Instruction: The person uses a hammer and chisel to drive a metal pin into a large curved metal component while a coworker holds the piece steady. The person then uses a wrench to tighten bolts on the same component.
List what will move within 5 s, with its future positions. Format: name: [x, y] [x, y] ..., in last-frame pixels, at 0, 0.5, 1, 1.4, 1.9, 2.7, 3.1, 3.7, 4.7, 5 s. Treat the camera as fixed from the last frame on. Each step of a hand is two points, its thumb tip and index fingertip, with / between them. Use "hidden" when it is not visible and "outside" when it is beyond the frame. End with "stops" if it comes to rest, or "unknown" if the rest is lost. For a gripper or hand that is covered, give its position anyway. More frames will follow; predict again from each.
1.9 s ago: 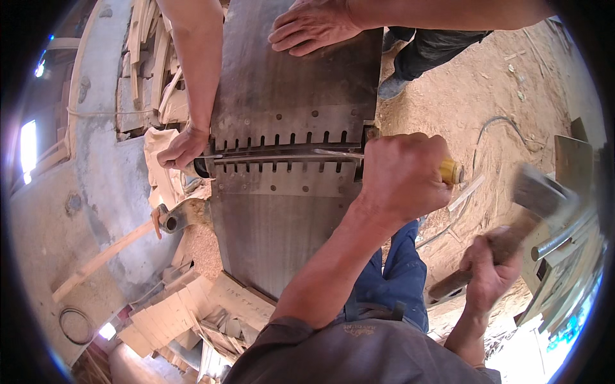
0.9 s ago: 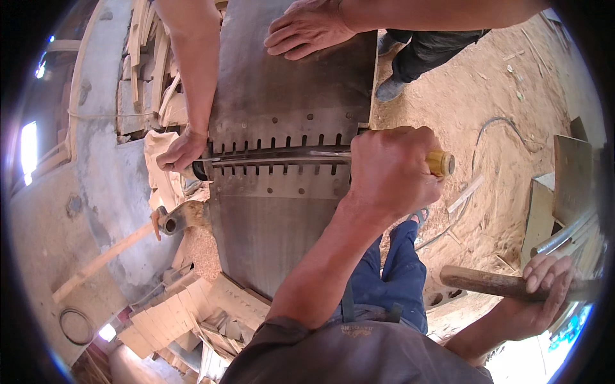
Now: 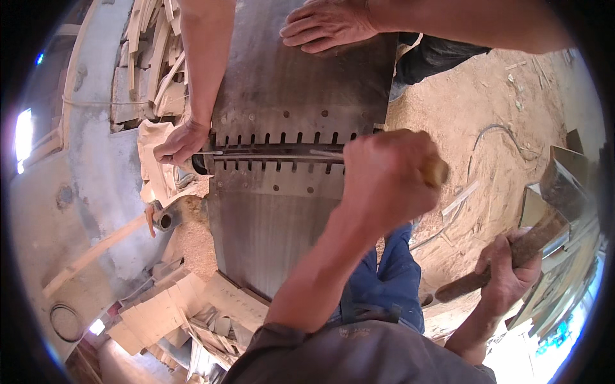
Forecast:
yellow-handled screwdriver: [381, 161] [397, 175] [396, 170] [394, 169] [398, 166] [398, 166] [400, 162] [399, 159] [400, 158] [395, 150]
wooden-handled hatchet hammer: [525, 248] [501, 257] [523, 276] [529, 280] [531, 300] [512, 263] [525, 270] [498, 237] [509, 248] [526, 253]
left hand: [443, 172]/[436, 167] [444, 204]/[447, 189] [443, 190]/[445, 180] [444, 189]/[445, 178] [443, 185]/[444, 175] [446, 184]/[443, 174] [446, 178]/[441, 172] [445, 171]/[441, 163] [440, 166]/[433, 160] [454, 160]/[448, 155]
right hand: [498, 237]/[509, 232] [476, 256]/[485, 254] [484, 262]/[496, 262] [495, 264]/[509, 262] [507, 274]/[528, 268] [489, 249]/[493, 247] [521, 248]/[526, 244] [479, 236]/[490, 231] [478, 246]/[486, 233] [515, 232]/[525, 231]

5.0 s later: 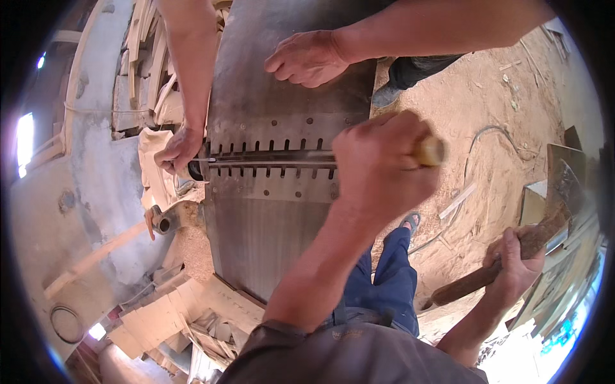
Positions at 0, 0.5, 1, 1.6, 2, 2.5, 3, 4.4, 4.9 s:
yellow-handled screwdriver: [375, 153] [383, 173] [383, 170] [383, 169] [382, 165] [382, 165] [386, 165] [382, 170] [384, 166]
wooden-handled hatchet hammer: [517, 252] [501, 256] [510, 270] [473, 234] [490, 237] [526, 270] [519, 269] [492, 249] [497, 252]
left hand: [435, 160]/[427, 155] [429, 195]/[430, 183] [429, 182]/[426, 174] [432, 180]/[426, 171] [430, 174]/[424, 167] [428, 174]/[423, 166] [432, 171]/[424, 167] [434, 185]/[429, 179] [429, 172]/[425, 167]
right hand: [505, 232]/[515, 230] [482, 249]/[491, 249] [485, 253]/[498, 252] [451, 247]/[461, 240] [470, 239]/[479, 238] [527, 246]/[530, 244] [499, 239]/[503, 239] [471, 248]/[480, 246] [457, 244]/[464, 243]

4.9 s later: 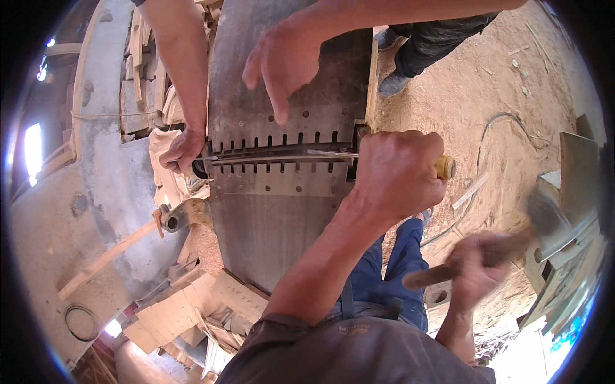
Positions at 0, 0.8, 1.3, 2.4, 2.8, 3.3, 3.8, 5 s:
yellow-handled screwdriver: [382, 158] [385, 162] [385, 158] [384, 157] [369, 154] [381, 166] stops
wooden-handled hatchet hammer: [504, 250] [493, 248] [487, 233] [481, 230] [464, 226] [485, 238] [488, 243] [491, 241]
left hand: [431, 164]/[425, 159] [437, 178]/[433, 171] [437, 166]/[432, 161] [435, 166]/[434, 162] [414, 162]/[409, 157] [441, 189]/[434, 174] [439, 185]/[431, 174] [439, 175]/[435, 169]
right hand: [463, 239]/[470, 239] [470, 248]/[479, 247] [465, 230]/[475, 230] [466, 222]/[474, 221] [444, 227]/[453, 224] [467, 232]/[477, 232] [468, 238]/[478, 238] [472, 238]/[481, 235]

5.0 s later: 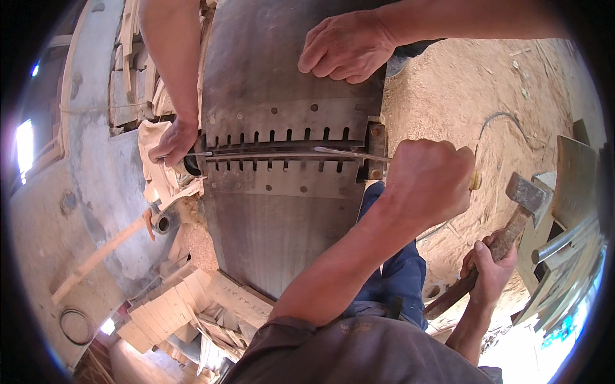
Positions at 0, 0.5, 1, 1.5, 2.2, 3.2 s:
yellow-handled screwdriver: [397, 162] [400, 165] [401, 164] [402, 164] [415, 165] [397, 156]
wooden-handled hatchet hammer: [499, 246] [512, 267] [526, 269] [512, 264] [528, 255] [507, 247]
left hand: [455, 179]/[451, 172] [453, 185]/[448, 177] [455, 180]/[452, 174] [452, 176]/[448, 175] [472, 192]/[471, 185] [451, 169]/[449, 163]
right hand: [480, 242]/[489, 240] [477, 256]/[488, 256] [495, 251]/[507, 251] [474, 259]/[489, 255] [498, 249]/[511, 250] [490, 236]/[498, 236]

